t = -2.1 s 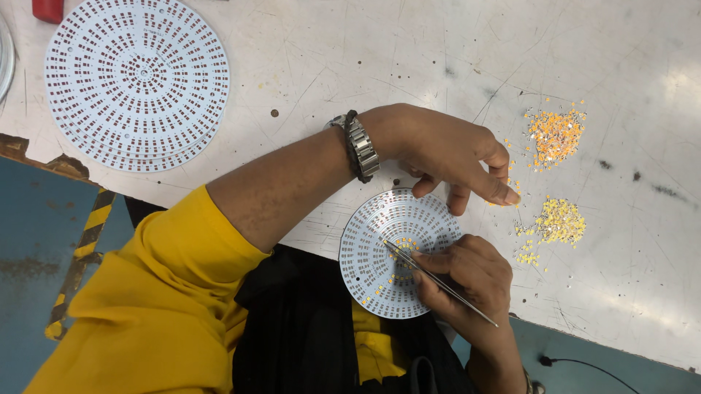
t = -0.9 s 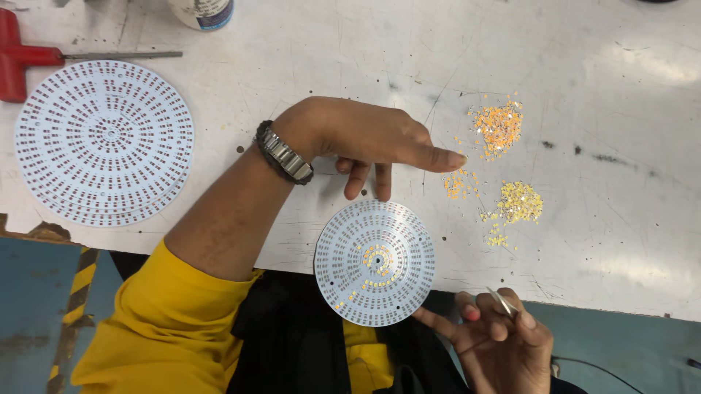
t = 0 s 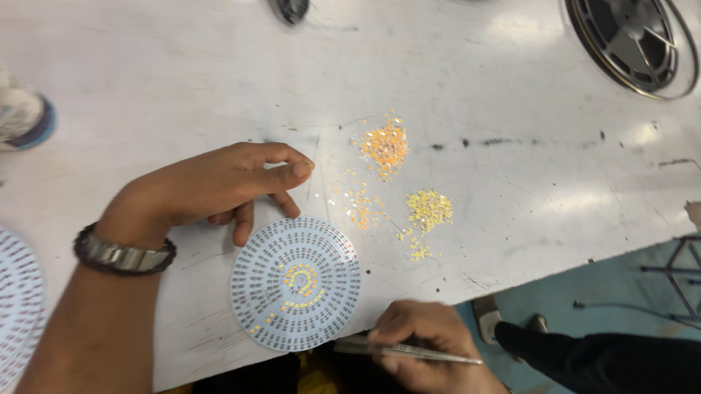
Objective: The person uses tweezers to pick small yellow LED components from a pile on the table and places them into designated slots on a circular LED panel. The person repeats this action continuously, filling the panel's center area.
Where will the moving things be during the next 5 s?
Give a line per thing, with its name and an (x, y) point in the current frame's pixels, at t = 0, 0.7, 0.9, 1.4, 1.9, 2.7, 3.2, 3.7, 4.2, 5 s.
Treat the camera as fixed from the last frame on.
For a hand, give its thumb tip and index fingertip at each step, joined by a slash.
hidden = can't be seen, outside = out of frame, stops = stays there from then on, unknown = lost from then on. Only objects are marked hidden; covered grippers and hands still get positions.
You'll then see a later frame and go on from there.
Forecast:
metal tweezers: (410, 351) (438, 282) (440, 283) (363, 286) (348, 306) (451, 298) (438, 291) (431, 298) (351, 298) (395, 273)
left hand: (313, 164)/(306, 170) (321, 168)/(315, 180) (322, 168)/(315, 178) (351, 170)/(339, 179) (349, 173)/(338, 181) (335, 185)/(324, 188) (333, 189)/(326, 190) (335, 190)/(333, 188) (351, 185)/(341, 191) (345, 190)/(335, 195)
right hand: (385, 361)/(389, 349) (420, 270)/(425, 259) (423, 271)/(427, 260) (339, 281)/(342, 266) (325, 292)/(330, 281) (433, 270)/(441, 264) (418, 276)/(425, 269) (406, 281)/(413, 270) (325, 294)/(330, 279) (372, 262)/(381, 250)

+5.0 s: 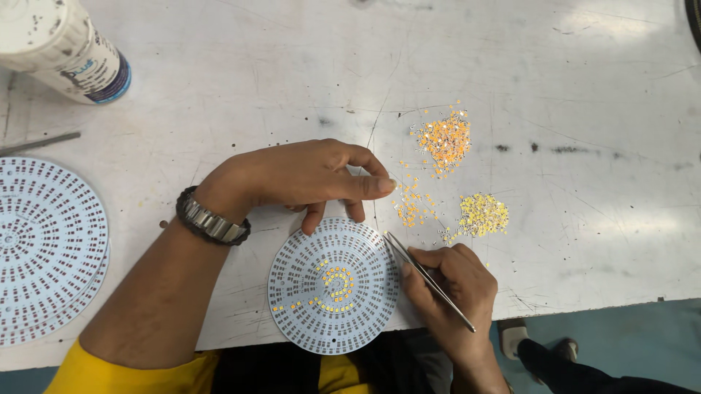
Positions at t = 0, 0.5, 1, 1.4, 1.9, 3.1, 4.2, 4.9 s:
metal tweezers: (430, 282) (429, 282) (391, 306) (383, 300) (460, 297) (474, 287) (479, 295) (391, 293)
left hand: (393, 189)/(378, 190) (391, 189)/(378, 189) (399, 186)/(385, 187) (402, 184)/(386, 184) (391, 188)/(379, 185) (385, 195)/(373, 187) (394, 193)/(378, 187) (412, 191)/(389, 192)
right hand: (407, 266)/(419, 255) (405, 266)/(417, 253) (364, 300)/(367, 283) (355, 294)/(360, 280) (435, 277)/(441, 267) (455, 267)/(468, 261) (456, 275)/(464, 264) (364, 295)/(366, 274)

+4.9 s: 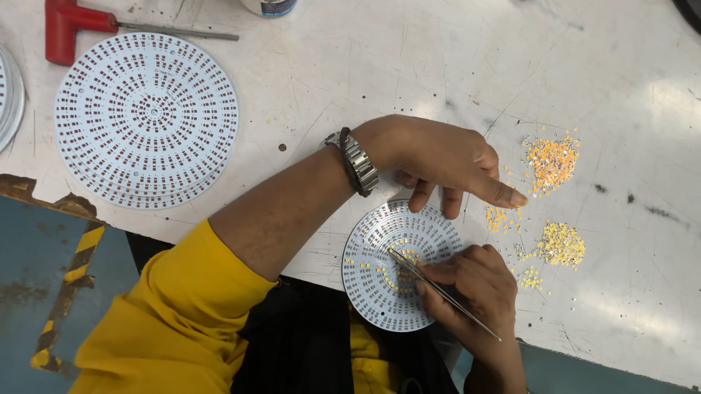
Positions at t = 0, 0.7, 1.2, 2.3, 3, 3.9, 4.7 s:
metal tweezers: (445, 293) (443, 296) (508, 316) (525, 324) (536, 319) (442, 298) (534, 327)
left hand: (519, 207)/(471, 200) (518, 207)/(469, 200) (505, 212)/(468, 200) (484, 212)/(453, 197) (502, 217)/(461, 205) (517, 206)/(468, 203) (500, 217)/(461, 202)
right hand: (416, 286)/(426, 267) (413, 285)/(424, 270) (483, 289)/(491, 282) (511, 304)/(520, 296) (522, 298)/(529, 289) (414, 293)/(422, 272) (519, 308)/(526, 304)

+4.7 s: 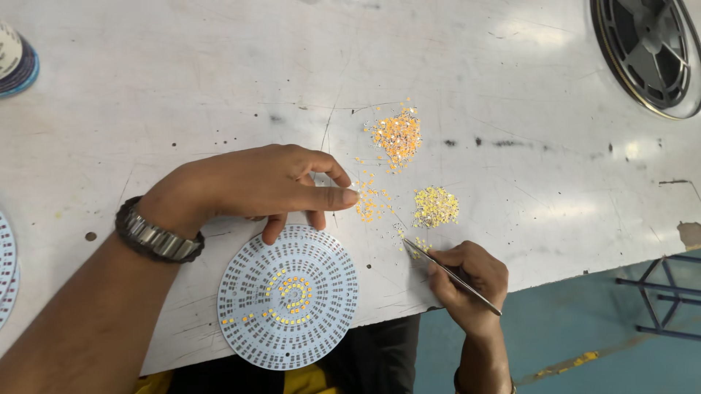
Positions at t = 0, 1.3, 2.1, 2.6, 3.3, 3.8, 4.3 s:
metal tweezers: (451, 276) (455, 277) (385, 290) (359, 287) (438, 269) (404, 344) (465, 274)
partly filled circular LED panel: (288, 297) (288, 297) (288, 297) (288, 297) (288, 297) (280, 323) (287, 288)
left hand: (362, 199)/(340, 193) (359, 198)/(338, 192) (376, 192)/(355, 192) (380, 197)/(356, 188) (363, 194)/(339, 189) (335, 200)/(320, 187) (287, 140)/(274, 137)
right hand: (434, 264)/(438, 259) (435, 264)/(440, 254) (360, 293)/(362, 276) (337, 295)/(331, 275) (416, 256)/(423, 253) (426, 352)/(418, 368) (483, 285)/(473, 306)

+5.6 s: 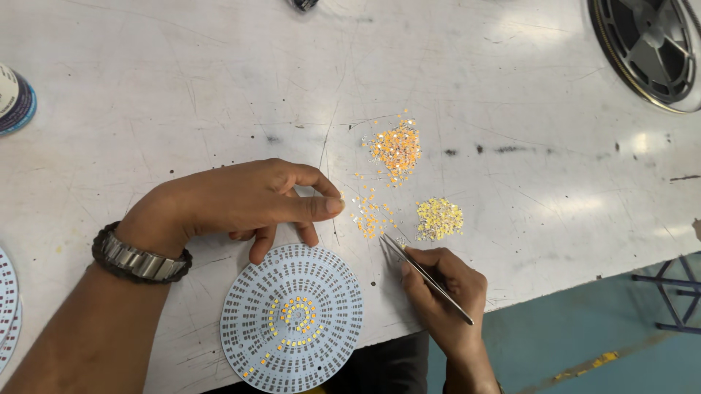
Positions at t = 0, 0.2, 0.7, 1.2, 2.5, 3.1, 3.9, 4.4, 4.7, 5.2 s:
metal tweezers: (427, 279) (427, 279) (430, 294) (367, 315) (394, 300) (434, 313) (422, 272) (421, 272) (399, 305) (357, 312)
left hand: (346, 207)/(333, 206) (346, 208)/(333, 206) (363, 211)/(348, 210) (378, 210)/(358, 206) (382, 188)/(362, 206) (365, 210)/(352, 225) (359, 217)/(347, 229) (363, 219)/(348, 230) (379, 201)/(357, 218) (382, 193)/(362, 196)
right hand: (406, 265)/(411, 253) (406, 267)/(412, 254) (399, 278)/(403, 266) (338, 326)/(332, 307) (373, 309)/(365, 283) (413, 305)/(415, 292) (401, 261)/(407, 246) (400, 263)/(405, 248) (364, 302)/(368, 284) (330, 312)/(322, 296)

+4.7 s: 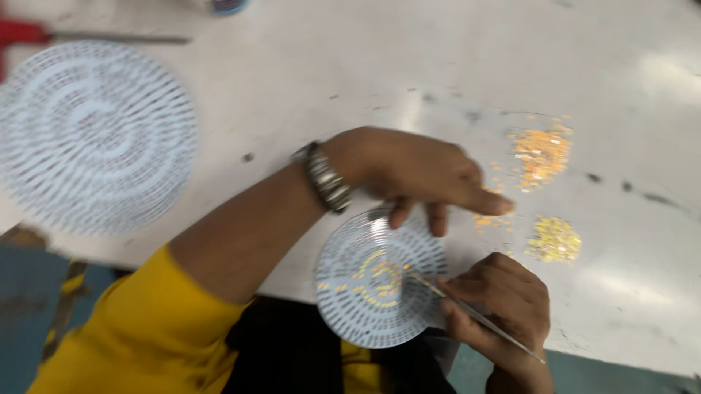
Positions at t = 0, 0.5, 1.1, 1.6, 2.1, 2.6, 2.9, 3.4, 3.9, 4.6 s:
metal tweezers: (475, 315) (430, 302) (518, 301) (513, 298) (432, 311) (421, 307) (506, 288) (496, 293) (479, 309) (414, 312)
left hand: (509, 206)/(456, 213) (514, 200)/(466, 193) (501, 210)/(452, 209) (501, 213)/(453, 217) (512, 202)/(458, 205) (506, 204)/(458, 195) (503, 209)/(456, 204) (501, 214)/(452, 216) (504, 206)/(462, 210) (505, 206)/(453, 211)
right hand: (438, 296)/(450, 281) (401, 291)/(402, 274) (502, 279)/(509, 270) (492, 274)/(501, 268) (407, 295)/(416, 280) (392, 292)/(399, 279) (483, 262)/(491, 255) (479, 267)/(492, 264) (450, 279)/(461, 272) (393, 294)/(402, 283)

